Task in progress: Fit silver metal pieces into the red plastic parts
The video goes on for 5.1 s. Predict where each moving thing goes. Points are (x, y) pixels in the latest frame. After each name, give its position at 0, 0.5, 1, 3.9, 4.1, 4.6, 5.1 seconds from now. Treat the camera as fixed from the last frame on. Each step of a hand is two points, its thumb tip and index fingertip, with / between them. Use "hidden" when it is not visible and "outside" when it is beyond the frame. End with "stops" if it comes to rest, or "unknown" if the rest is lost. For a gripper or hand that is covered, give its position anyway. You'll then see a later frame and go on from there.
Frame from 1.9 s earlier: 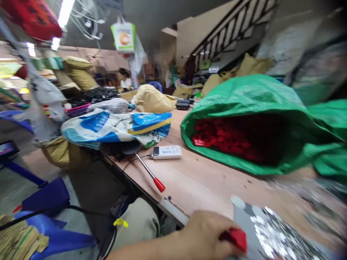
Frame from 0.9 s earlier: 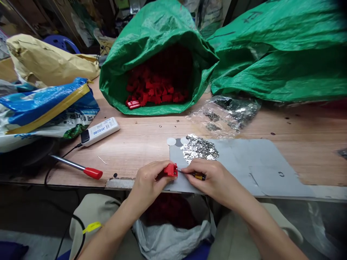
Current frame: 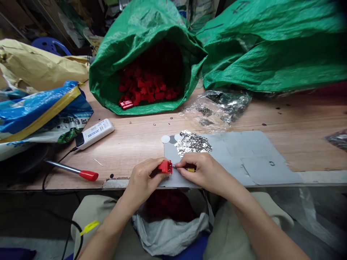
red plastic part: (166, 167) (166, 167) (151, 161) hidden hidden hidden hidden
red plastic part: hidden hidden hidden (153, 94) (147, 158) (158, 167) (159, 162)
small yellow-handled screwdriver: (187, 168) (185, 169) (184, 160) (163, 101) (166, 172) (222, 122) hidden
left hand: (168, 173)/(170, 164) (168, 172)/(170, 164) (155, 163)/(151, 152) (145, 202)/(169, 182) (131, 166)/(145, 144) (164, 170)/(166, 160) (165, 169)/(166, 158)
right hand: (183, 167)/(179, 171) (182, 169)/(180, 174) (179, 165)/(174, 156) (154, 104)/(157, 104) (157, 169)/(152, 170) (215, 120)/(211, 122) (197, 108)/(202, 106)

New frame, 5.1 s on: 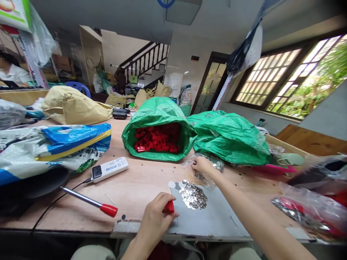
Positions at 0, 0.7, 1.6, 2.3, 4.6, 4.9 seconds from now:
red plastic part: (169, 207) (167, 208) (169, 208) (159, 192) hidden hidden
left hand: (173, 214)/(177, 202) (173, 214)/(175, 202) (173, 214)/(176, 201) (165, 195)/(158, 187) unknown
right hand: (190, 164)/(194, 164) (178, 167)/(176, 166) (176, 172)/(176, 173) (174, 178)/(174, 175) unknown

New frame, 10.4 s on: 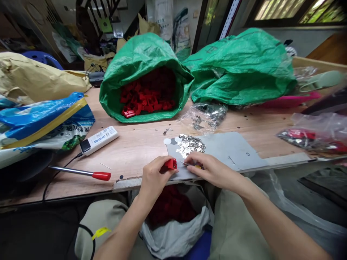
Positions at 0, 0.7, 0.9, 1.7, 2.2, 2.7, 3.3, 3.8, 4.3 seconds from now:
small yellow-handled screwdriver: (195, 165) (187, 163) (186, 160) (183, 160) (191, 163) (189, 162) (189, 160) (188, 162) (184, 163)
right hand: (188, 166)/(185, 166) (183, 164)/(180, 168) (182, 161)/(182, 166) (178, 163)/(180, 166) (187, 164)/(181, 167) (186, 163)/(181, 166) (186, 164)/(181, 166) stops

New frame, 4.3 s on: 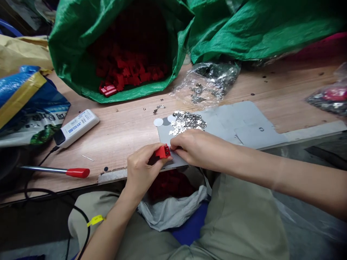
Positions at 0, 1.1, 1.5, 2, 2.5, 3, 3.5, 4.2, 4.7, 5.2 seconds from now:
red plastic part: (164, 152) (140, 161) (123, 168) hidden hidden hidden hidden hidden hidden hidden
red plastic part: hidden hidden hidden hidden (133, 70) (141, 148) (145, 149) (133, 143) (133, 148) (139, 158)
small yellow-handled screwdriver: (178, 147) (144, 181) (161, 165) (170, 163) (177, 161) (183, 159) (173, 149) (156, 134) (156, 137) (164, 147)
right hand: (178, 150)/(177, 156) (133, 177)/(111, 161) (149, 160)/(146, 141) (155, 101)/(158, 94) (127, 71)/(132, 73) (165, 155)/(166, 146) (163, 121)/(164, 119) (134, 131)/(146, 140) (132, 138)/(147, 140) (142, 148)/(159, 152)

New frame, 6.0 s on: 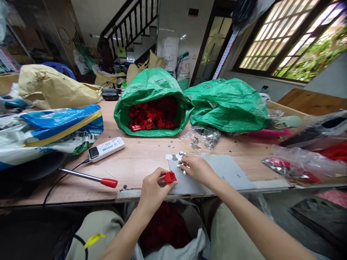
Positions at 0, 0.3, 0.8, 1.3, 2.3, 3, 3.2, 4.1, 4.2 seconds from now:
small yellow-handled screwdriver: (184, 164) (181, 161) (181, 161) (186, 168) (192, 178) (189, 178) stops
right hand: (183, 165)/(181, 167) (182, 166)/(181, 168) (182, 166)/(181, 167) (177, 173)/(178, 175) (185, 177)/(180, 179) (184, 182)/(185, 186) (185, 183)/(183, 187) stops

